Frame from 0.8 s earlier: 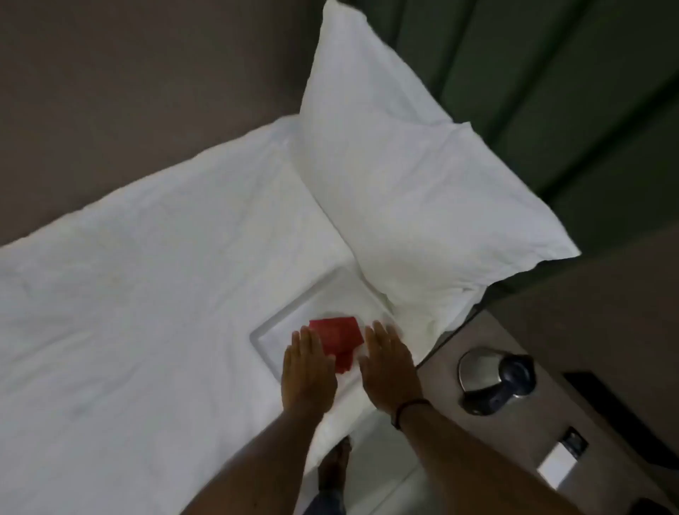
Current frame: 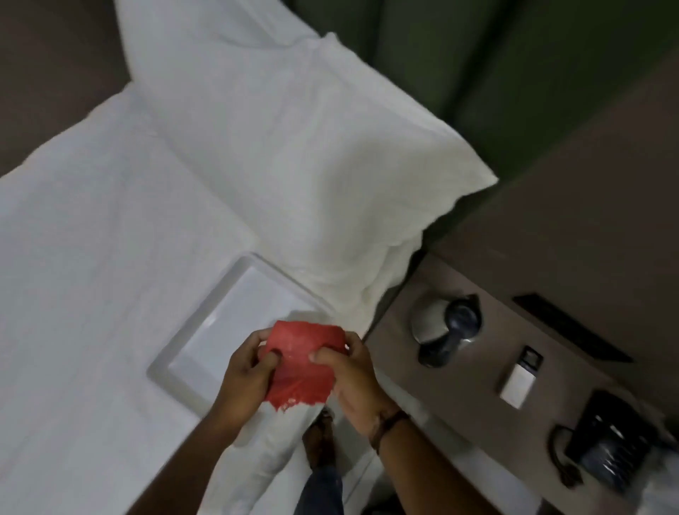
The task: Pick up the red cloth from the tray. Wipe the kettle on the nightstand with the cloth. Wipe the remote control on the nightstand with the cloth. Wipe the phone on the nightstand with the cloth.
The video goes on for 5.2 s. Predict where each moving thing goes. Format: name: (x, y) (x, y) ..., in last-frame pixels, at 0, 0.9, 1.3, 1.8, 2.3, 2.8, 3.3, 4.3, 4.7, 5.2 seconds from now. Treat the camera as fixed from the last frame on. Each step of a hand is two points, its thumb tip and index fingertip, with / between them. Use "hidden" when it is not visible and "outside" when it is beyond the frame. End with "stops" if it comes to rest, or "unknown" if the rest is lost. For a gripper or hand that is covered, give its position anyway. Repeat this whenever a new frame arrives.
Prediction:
red cloth: (302, 363) (523, 370) (488, 326) (470, 341) (500, 365) (558, 413) (543, 358) (542, 382) (665, 473) (623, 434)
left hand: (275, 353)/(284, 337) (479, 355)/(474, 301) (460, 351)/(469, 302) (459, 351)/(471, 301) (459, 349)/(473, 301) (503, 378)/(511, 337) (517, 407)/(500, 368) (509, 408)/(501, 368) (572, 458)/(553, 397) (598, 474)/(582, 422)
right hand: (309, 358)/(320, 338) (521, 368)/(528, 357) (491, 323)/(492, 306) (472, 336)/(466, 328) (507, 364)/(500, 357) (573, 412)/(567, 399) (526, 367)/(535, 346) (527, 396)/(530, 369) (665, 471)/(666, 455) (600, 448)/(622, 423)

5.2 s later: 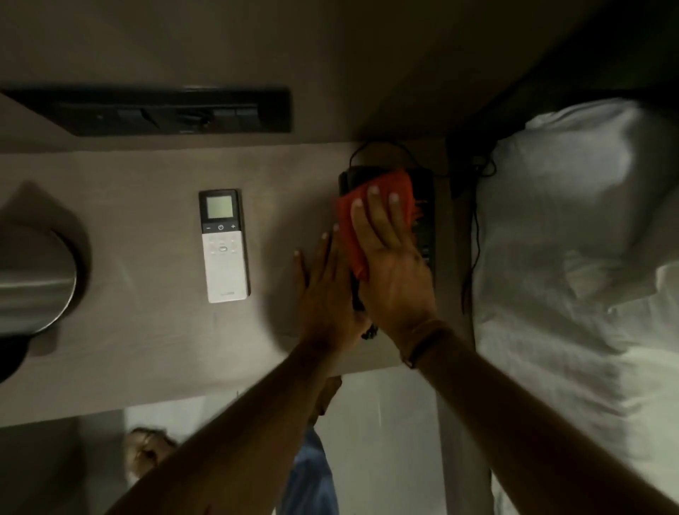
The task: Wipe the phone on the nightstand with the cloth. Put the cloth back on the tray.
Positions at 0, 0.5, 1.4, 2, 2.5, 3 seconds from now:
red cloth: (373, 218) (383, 324) (420, 279) (348, 461) hidden outside
right hand: (361, 261)/(363, 203) (386, 343)/(371, 320) (404, 320)/(403, 273) (378, 503)/(372, 473) unknown

